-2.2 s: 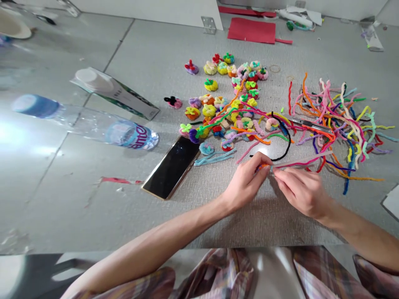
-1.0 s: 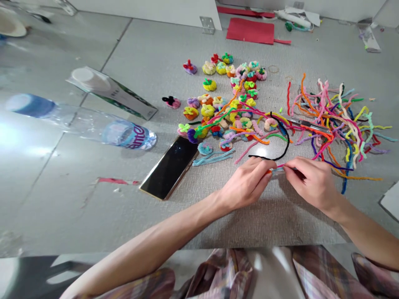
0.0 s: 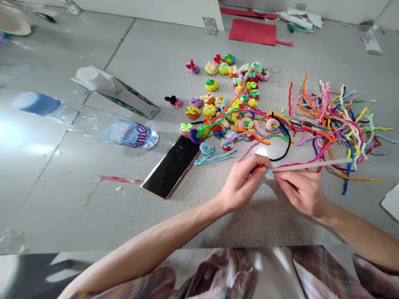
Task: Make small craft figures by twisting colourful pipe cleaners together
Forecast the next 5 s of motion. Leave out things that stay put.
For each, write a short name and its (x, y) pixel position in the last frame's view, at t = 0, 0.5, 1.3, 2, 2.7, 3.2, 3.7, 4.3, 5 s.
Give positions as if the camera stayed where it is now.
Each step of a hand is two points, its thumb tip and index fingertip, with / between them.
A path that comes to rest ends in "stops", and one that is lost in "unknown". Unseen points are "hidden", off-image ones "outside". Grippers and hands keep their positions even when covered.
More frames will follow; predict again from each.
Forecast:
translucent white stick with pipe cleaner coils: (304, 166) (280, 178) (317, 179) (295, 189) (296, 198) (281, 176) (278, 173) (277, 174) (282, 163)
left hand: (265, 169)/(269, 171) (275, 180)/(277, 185) (267, 174)/(272, 178) (270, 189)/(281, 189) (275, 198)/(277, 201) (274, 179)/(280, 181) (268, 169)/(274, 172) (268, 169)/(276, 174) (266, 165)/(268, 161)
right hand: (279, 177)/(269, 179) (281, 175)/(286, 183) (277, 180)/(271, 184) (280, 178)/(282, 192) (279, 193)/(281, 194) (283, 173)/(282, 181) (280, 173)/(275, 175) (278, 173)/(280, 176) (287, 164)/(285, 168)

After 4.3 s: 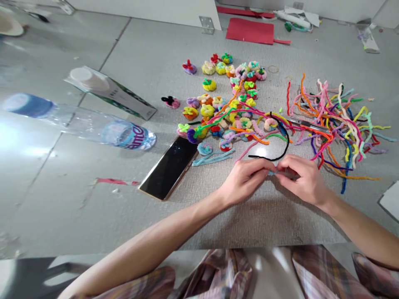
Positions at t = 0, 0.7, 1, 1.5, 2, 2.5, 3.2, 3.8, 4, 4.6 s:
translucent white stick with pipe cleaner coils: (276, 174) (281, 163) (280, 164) (279, 168) (278, 169) (278, 170) (276, 173) (274, 177) (276, 172) (275, 174)
left hand: (266, 169)/(274, 174) (265, 165)/(267, 161) (266, 165)/(265, 163) (269, 170)/(267, 168) (270, 173)/(268, 173) (272, 177)/(269, 170) (274, 175)/(269, 175) (276, 181)/(268, 180) (273, 174)/(273, 167) (275, 178)/(270, 175)
right hand: (276, 173)/(278, 176) (285, 164)/(283, 168) (283, 165)/(280, 169) (281, 169)/(280, 171) (277, 170)/(279, 174) (277, 171)/(279, 173) (278, 173)/(278, 175) (277, 177)/(276, 180) (277, 173)/(277, 174) (276, 175)/(275, 175)

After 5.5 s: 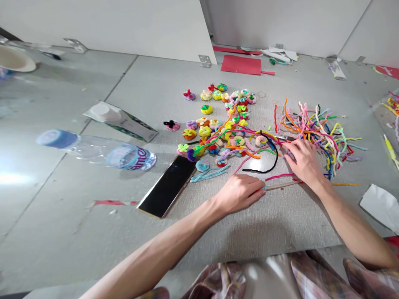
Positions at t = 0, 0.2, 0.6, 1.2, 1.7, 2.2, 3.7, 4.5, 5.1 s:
translucent white stick with pipe cleaner coils: (277, 186) (277, 187) (278, 187) (266, 193) stops
red pipe cleaner: hidden hidden (287, 144) (308, 145) (273, 203) (253, 176) stops
left hand: (266, 191)/(261, 191) (265, 191)/(261, 191) (265, 191)/(261, 190) (259, 179)/(259, 177) (259, 185)/(269, 178) (243, 168)/(244, 173) (243, 160)/(237, 162) (243, 162)/(239, 165) (246, 165)/(243, 166)
right hand: (286, 154)/(282, 146) (283, 156)/(279, 150) (288, 153)/(286, 157) (342, 148)/(357, 147) (294, 225)/(293, 232) (267, 179)/(265, 177) (279, 177)/(270, 177) (267, 181)/(264, 174) (267, 180)/(266, 184)

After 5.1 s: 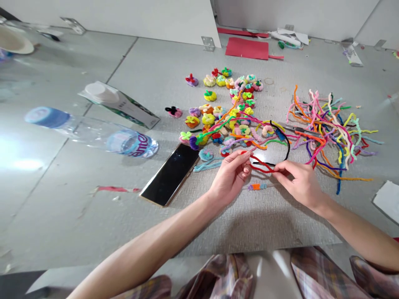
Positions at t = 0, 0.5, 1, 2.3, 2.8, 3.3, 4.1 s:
red pipe cleaner: (262, 167) (270, 158) (271, 159) (254, 164) (255, 148) (250, 146) (255, 150)
orange-handled snips: (304, 131) (304, 131) (304, 131) (304, 131) (298, 125) (276, 142) (271, 151)
left hand: (253, 154)/(249, 156) (255, 156)/(252, 166) (262, 168)/(264, 154) (261, 159)/(263, 175) (261, 154)/(266, 158) (254, 148)/(255, 160) (254, 155)/(255, 167)
right hand: (274, 172)/(273, 175) (288, 159)/(289, 164) (286, 159)/(291, 164) (264, 184)/(273, 182) (299, 130)/(300, 126) (279, 146)/(284, 145) (270, 152)/(277, 154)

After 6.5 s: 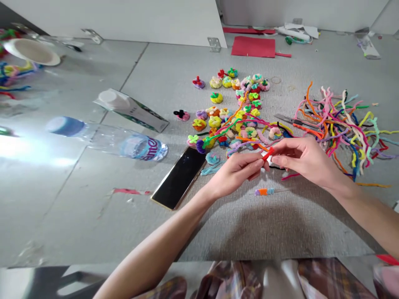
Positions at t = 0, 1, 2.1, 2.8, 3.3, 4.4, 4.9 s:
translucent white stick with pipe cleaner coils: (281, 191) (279, 190) (277, 167) (274, 166) (276, 166) (274, 168) (274, 170)
red pipe cleaner: (267, 154) (304, 146) hidden hidden hidden hidden hidden
short red pipe cleaner piece: (259, 148) (220, 159) stops
left hand: (267, 161)/(265, 174) (262, 191)/(259, 187) (268, 169)/(266, 169) (267, 166)/(265, 167) (267, 169)/(268, 166) (267, 170)/(263, 171) (267, 173)/(264, 177)
right hand: (268, 161)/(265, 158) (306, 133)/(307, 109) (288, 161)/(285, 171) (278, 167)/(283, 174) (280, 169)/(284, 174) (276, 169)/(286, 177) (273, 171)/(285, 180)

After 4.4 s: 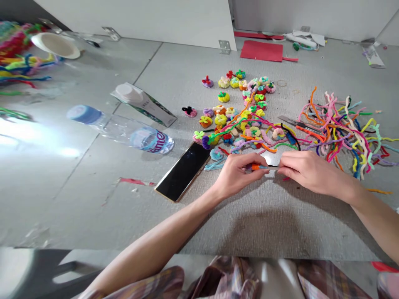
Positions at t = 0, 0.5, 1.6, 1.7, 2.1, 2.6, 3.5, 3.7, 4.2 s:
translucent white stick with pipe cleaner coils: (276, 168) (275, 170) (270, 125) (266, 122) (266, 119) (269, 119) (284, 175) (280, 169) (302, 186)
red pipe cleaner: hidden hidden (273, 151) (276, 147) (272, 151) (270, 152) (275, 167) (268, 167) (271, 172)
left hand: (268, 169)/(265, 170) (269, 172)/(265, 175) (261, 160)/(260, 149) (257, 159)/(258, 148) (257, 159)/(259, 150) (254, 149)/(249, 152) (271, 176)/(266, 179) (263, 166)/(260, 169) (269, 183)/(259, 182)
right hand: (278, 169)/(287, 177) (275, 170)/(286, 179) (291, 148)/(297, 147) (297, 146)/(303, 144) (287, 148)/(292, 146) (285, 150)/(289, 148) (275, 166)/(276, 165) (272, 178)/(270, 179) (272, 163)/(277, 160)

